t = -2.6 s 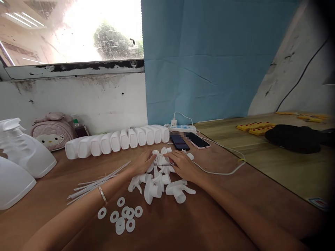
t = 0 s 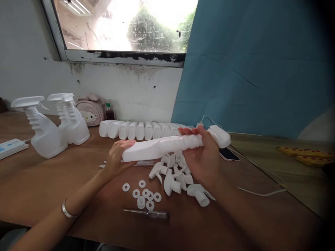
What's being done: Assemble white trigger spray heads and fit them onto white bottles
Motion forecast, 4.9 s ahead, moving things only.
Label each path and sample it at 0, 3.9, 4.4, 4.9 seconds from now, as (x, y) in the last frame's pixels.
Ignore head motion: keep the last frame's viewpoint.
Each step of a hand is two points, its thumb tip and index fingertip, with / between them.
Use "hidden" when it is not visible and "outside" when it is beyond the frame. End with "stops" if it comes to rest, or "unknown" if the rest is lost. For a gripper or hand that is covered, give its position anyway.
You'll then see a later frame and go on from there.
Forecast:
white plastic bottle: (157, 149) (176, 141) stops
white trigger spray head: (217, 137) hidden (153, 163) (139, 171)
thin white dip tube: hidden hidden (232, 175) (220, 201)
left hand: (138, 161)/(135, 146) (168, 136)/(163, 130) (155, 172)/(158, 164) (148, 178)/(150, 172)

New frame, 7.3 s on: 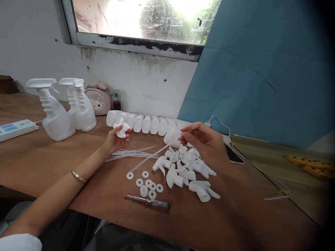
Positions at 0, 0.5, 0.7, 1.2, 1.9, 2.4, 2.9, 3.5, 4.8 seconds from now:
clear-handled screwdriver: (149, 202) (149, 202) (149, 202) (149, 202) (149, 202) (148, 201) (159, 191) (171, 191) (168, 177)
white trigger spray head: (122, 130) (123, 129) (122, 130) (122, 130) (120, 129) (134, 137) (151, 157) (149, 157) (151, 160)
thin white dip tube: (153, 155) (140, 149) (135, 149) hidden hidden hidden hidden hidden hidden
left hand: (124, 127)/(128, 127) (124, 127)/(128, 128) (125, 128)/(128, 128) (125, 127)/(127, 128) (123, 126)/(127, 126) (137, 138)/(138, 137) (152, 156)/(156, 156) (150, 154)/(156, 158) (153, 153)/(150, 162)
right hand: (186, 134)/(182, 135) (156, 155)/(153, 152) (155, 157)/(150, 146) (138, 155)/(136, 151) (124, 157)/(122, 153) (160, 202)/(156, 197) (168, 197)/(166, 193) (175, 197)/(177, 197) (171, 184)/(172, 181)

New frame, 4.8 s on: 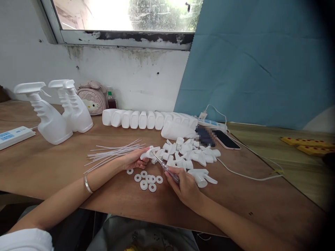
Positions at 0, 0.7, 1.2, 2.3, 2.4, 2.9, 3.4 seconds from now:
clear-handled screwdriver: (166, 169) (166, 177) (167, 172) (167, 177) (167, 180) (167, 181) (166, 188)
white trigger spray head: (149, 154) (146, 160) (145, 161) (144, 164) (144, 164) (144, 164) (144, 149)
left hand: (151, 147)/(148, 156) (151, 154)/(144, 161) (150, 156)/(144, 160) (151, 161)/(144, 164) (151, 160)/(143, 163) (150, 159)/(145, 162) (143, 144)/(146, 152)
right hand: (169, 174)/(170, 172) (165, 181)/(169, 180) (167, 176)/(172, 176) (165, 179)/(163, 174) (165, 180)/(159, 173) (167, 184)/(159, 176) (166, 191)/(158, 185)

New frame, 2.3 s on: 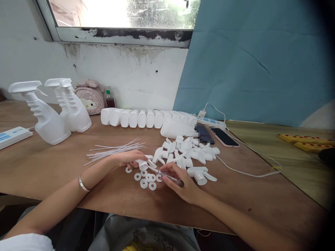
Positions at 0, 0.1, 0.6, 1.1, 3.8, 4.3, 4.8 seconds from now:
clear-handled screwdriver: (166, 176) (167, 178) (167, 179) (166, 186) (150, 187) stops
white trigger spray head: (143, 163) (144, 163) (143, 163) (144, 148) (147, 141) (150, 144) (154, 147)
left hand: (150, 159)/(144, 163) (150, 159)/(143, 162) (150, 158)/(145, 160) (143, 143)/(146, 151) unknown
right hand: (164, 177)/(162, 172) (165, 178)/(159, 172) (167, 183)/(158, 175) (166, 189)/(158, 183) (156, 152)/(150, 150) (154, 145)/(152, 141) (156, 144)/(159, 143)

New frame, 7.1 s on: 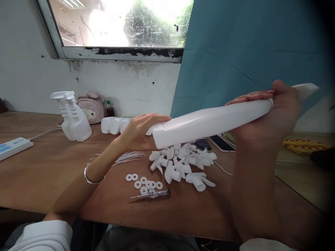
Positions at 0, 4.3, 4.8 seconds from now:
white plastic bottle: (204, 124) (179, 129) hidden
left hand: (167, 146)/(172, 121) (109, 99)/(105, 91) (168, 128)/(165, 130)

